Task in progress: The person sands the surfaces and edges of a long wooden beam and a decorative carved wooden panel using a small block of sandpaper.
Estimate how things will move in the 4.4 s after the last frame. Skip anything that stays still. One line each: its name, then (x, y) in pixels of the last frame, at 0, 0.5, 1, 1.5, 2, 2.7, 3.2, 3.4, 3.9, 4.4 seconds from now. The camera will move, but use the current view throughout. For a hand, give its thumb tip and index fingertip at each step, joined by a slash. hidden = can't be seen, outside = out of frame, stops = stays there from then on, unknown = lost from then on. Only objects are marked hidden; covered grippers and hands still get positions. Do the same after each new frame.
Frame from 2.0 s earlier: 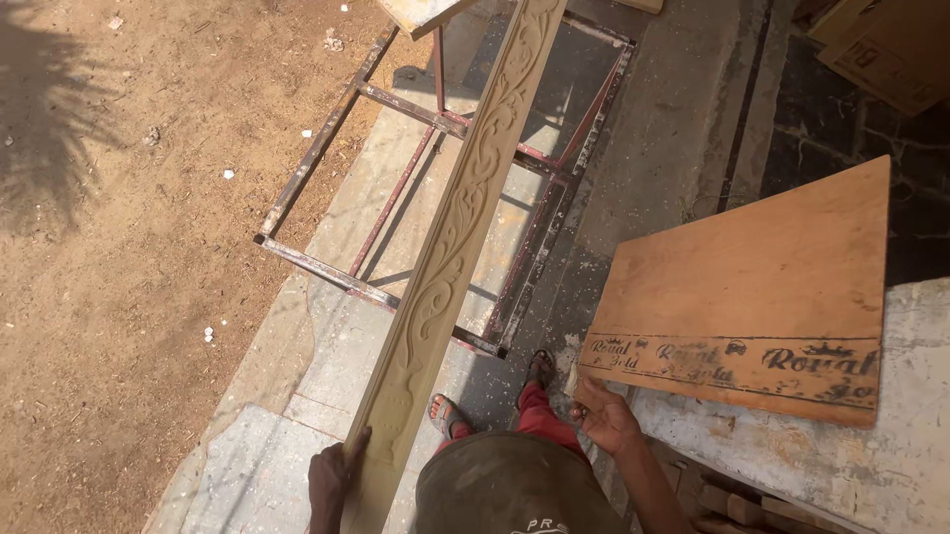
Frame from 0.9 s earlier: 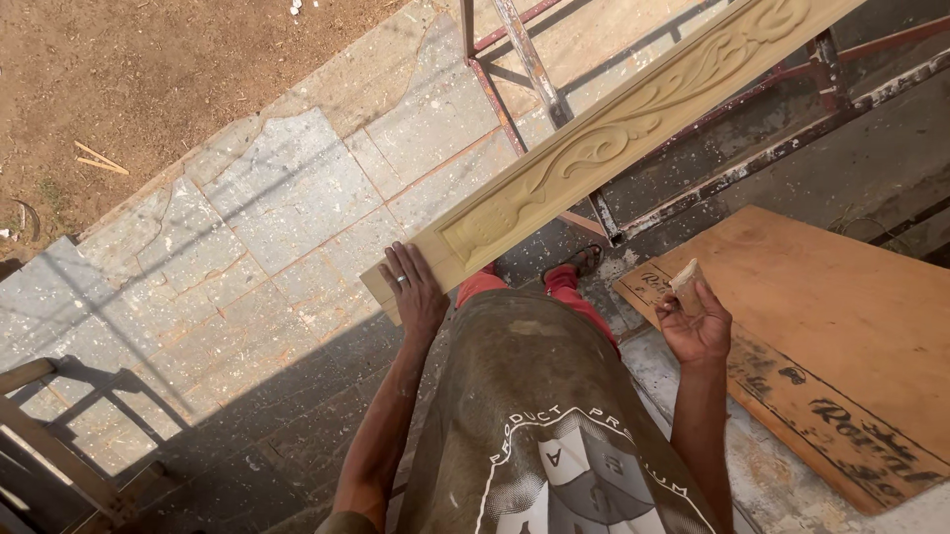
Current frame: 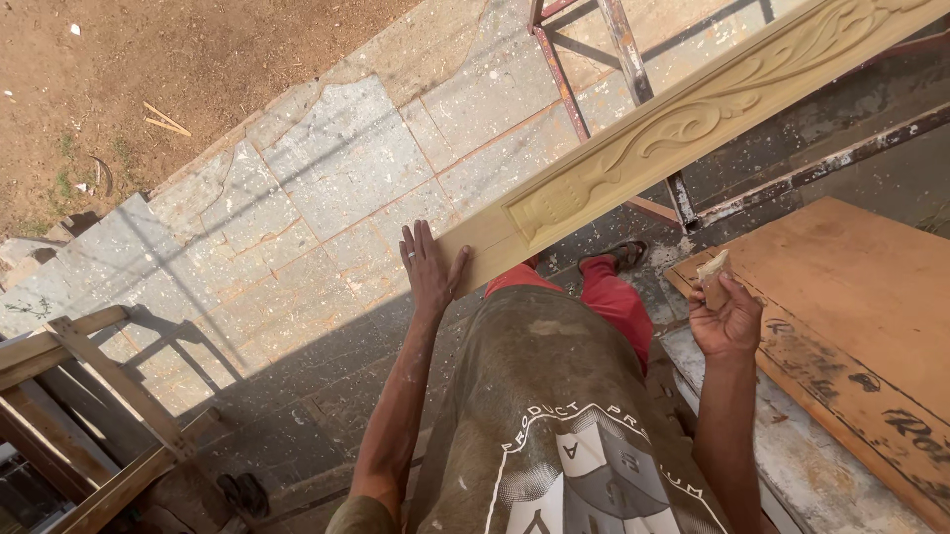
long carved wooden plank: (712, 111) (634, 154) (588, 171) (582, 183) (616, 152) (724, 95) (723, 118) (728, 101) (712, 112) (713, 110)
small sandpaper block: (714, 277) (568, 291) (531, 349) (483, 267) (495, 224) (490, 232) (471, 252) (456, 267) (502, 231) (448, 269)
left hand: (469, 252)/(426, 223) (483, 241)/(450, 236) (467, 218)/(452, 216) (533, 159)/(572, 120) (645, 166)/(692, 135) (643, 164)/(691, 133) (648, 174)/(700, 146) (650, 170)/(703, 143) (646, 169)/(696, 140) (642, 165)/(693, 135)
right hand: (725, 277)/(720, 270) (580, 287)/(577, 277) (540, 353)/(541, 342) (482, 266)/(485, 259) (477, 206)/(505, 227) (476, 222)/(500, 226) (454, 233)/(477, 250) (458, 257)/(468, 262) (503, 233)/(505, 231) (445, 267)/(452, 272)

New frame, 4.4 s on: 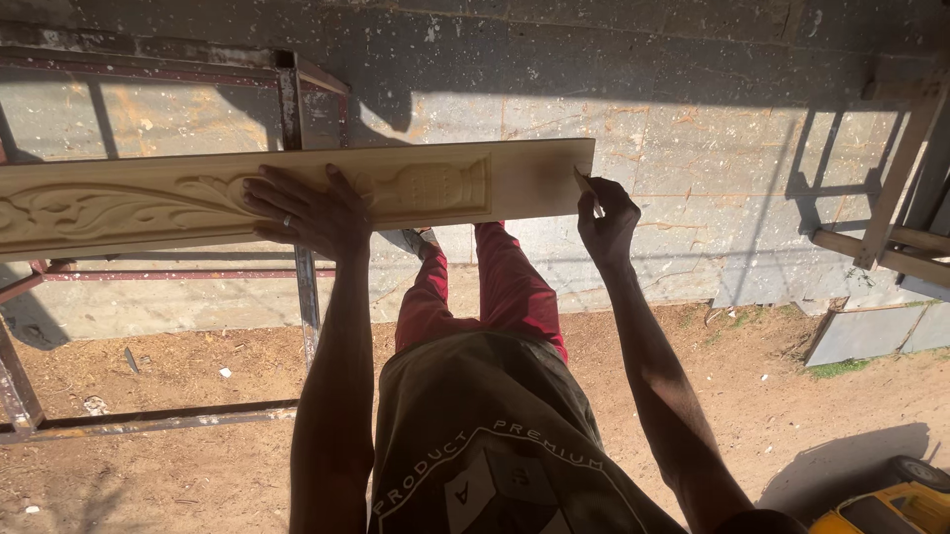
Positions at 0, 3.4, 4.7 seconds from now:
long carved wooden plank: (237, 196) (405, 181) (41, 229)
small sandpaper block: (585, 185) (587, 179) (349, 166)
left hand: (328, 168)/(262, 172) (339, 166)/(287, 166) (351, 192)/(361, 209)
right hand: (586, 191)/(583, 179) (599, 165)/(590, 166) (524, 183)/(509, 173)

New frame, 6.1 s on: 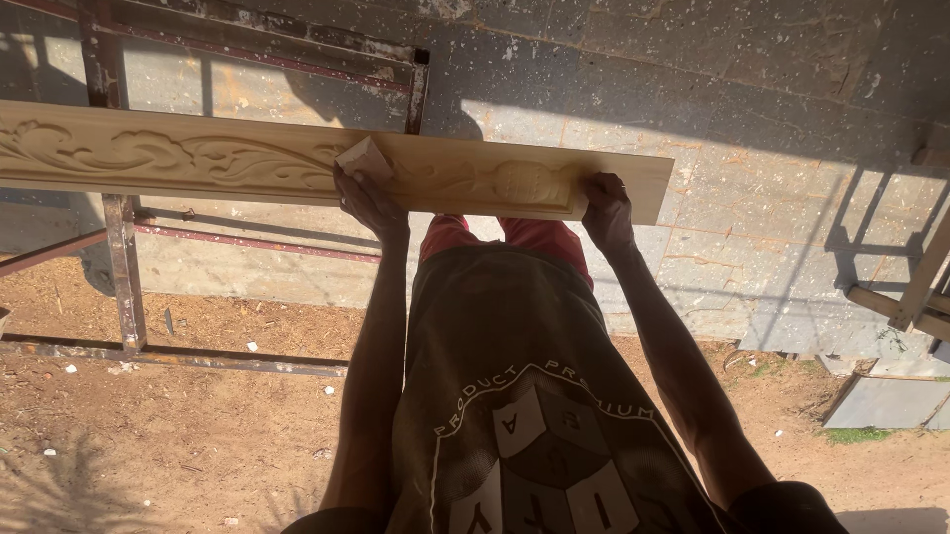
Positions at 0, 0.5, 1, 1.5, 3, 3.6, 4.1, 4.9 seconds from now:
small sandpaper block: (364, 162) (365, 164) (367, 162) (368, 159) (398, 156) (558, 164) (420, 126) (406, 129)
left hand: (359, 181)/(337, 166) (357, 177)/(341, 164) (356, 175)/(347, 164) (360, 174)/(350, 162) (397, 175)/(404, 185) (553, 190)/(547, 203) (415, 137)/(420, 157) (394, 133)/(399, 149)
right hand: (598, 195)/(583, 184) (594, 199)/(581, 186) (594, 192)/(577, 176) (587, 196)/(574, 179) (585, 195)/(575, 186) (568, 186)/(568, 156) (591, 195)/(583, 186) (581, 190)/(568, 176)

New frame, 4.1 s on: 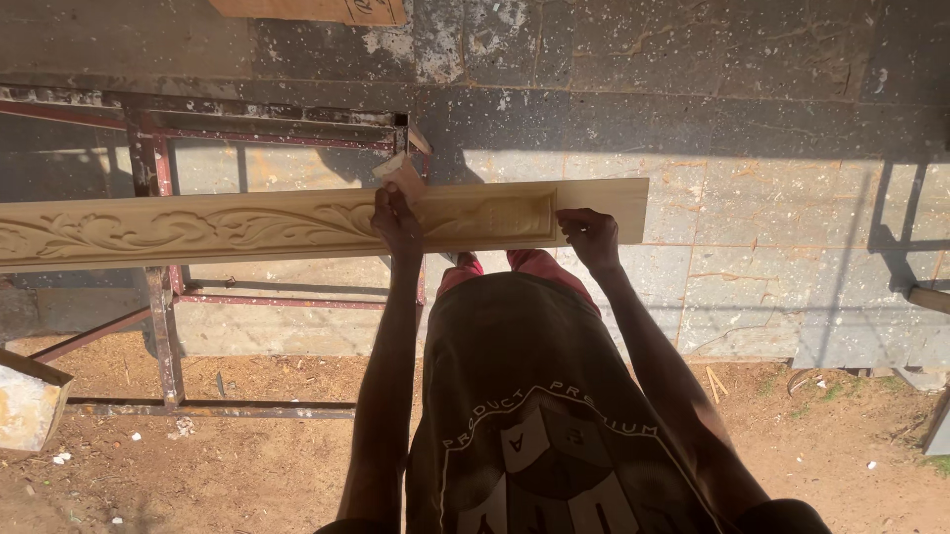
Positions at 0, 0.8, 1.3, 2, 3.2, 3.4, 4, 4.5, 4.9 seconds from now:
small sandpaper block: (398, 175) (390, 179) (390, 177) (389, 175) (388, 177) (386, 176) (392, 178) (381, 226) (509, 402)
left hand: (394, 185)/(402, 203) (379, 184)/(386, 198) (381, 184)/(387, 195) (380, 183)/(386, 196) (378, 183)/(385, 196) (378, 184)/(384, 195) (381, 187)/(388, 198) (377, 245)/(391, 248) (506, 411)/(514, 398)

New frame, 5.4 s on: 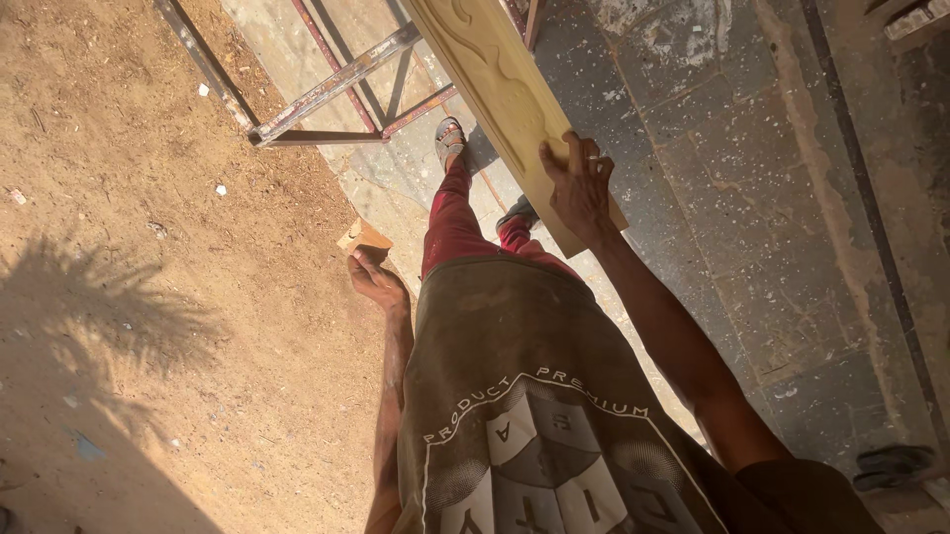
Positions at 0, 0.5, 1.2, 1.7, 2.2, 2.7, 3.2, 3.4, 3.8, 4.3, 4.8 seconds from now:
long carved wooden plank: (497, 92) (497, 92) (497, 92) outside outside outside outside outside outside outside outside
small sandpaper block: (365, 242) (375, 236) (625, 264) (829, 151) (838, 19) outside outside outside outside outside outside
left hand: (358, 253)/(373, 254) (374, 246)/(393, 251) (610, 283)/(603, 297) (585, 217)/(576, 205) (585, 230)/(576, 220) (597, 210)/(575, 204) (600, 203)/(565, 224) (610, 209)/(584, 219) (622, 211)/(597, 231) (579, 229)/(560, 248) (575, 221)/(553, 241)
right hand: (563, 187)/(543, 155) (646, 195)/(637, 217) (635, 278)/(623, 268) (835, 167)/(821, 158) (867, 23)/(847, 24) outside outside outside outside outside outside

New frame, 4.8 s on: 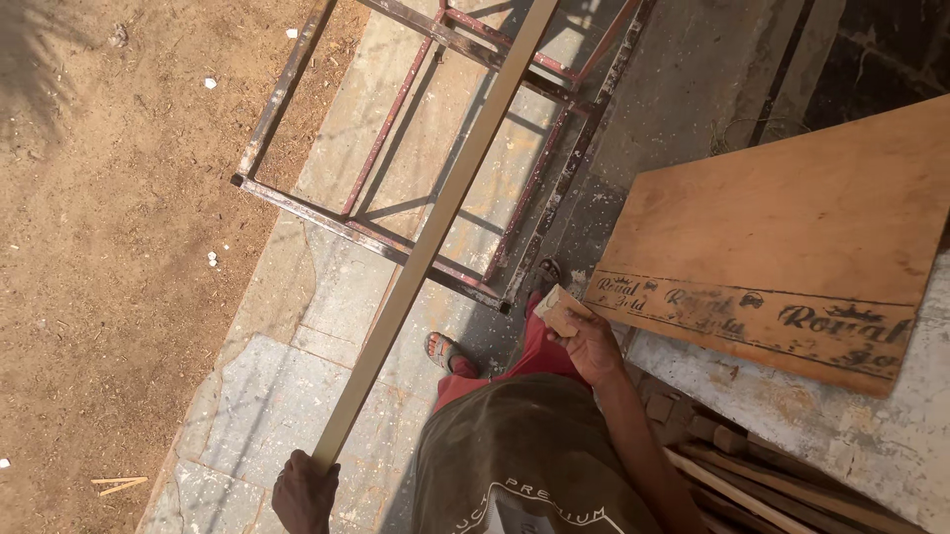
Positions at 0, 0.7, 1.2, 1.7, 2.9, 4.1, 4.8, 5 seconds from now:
long carved wooden plank: (457, 185) (508, 78) outside outside outside outside outside outside
small sandpaper block: (561, 310) (772, 168) (782, 88) outside outside outside outside outside
left hand: (337, 467)/(308, 467) (460, 310)/(405, 294) (633, 9)/outside outside outside outside outside outside
right hand: (571, 311)/(564, 303) (790, 165)/(777, 161) (800, 84)/(792, 80) outside outside outside outside outside

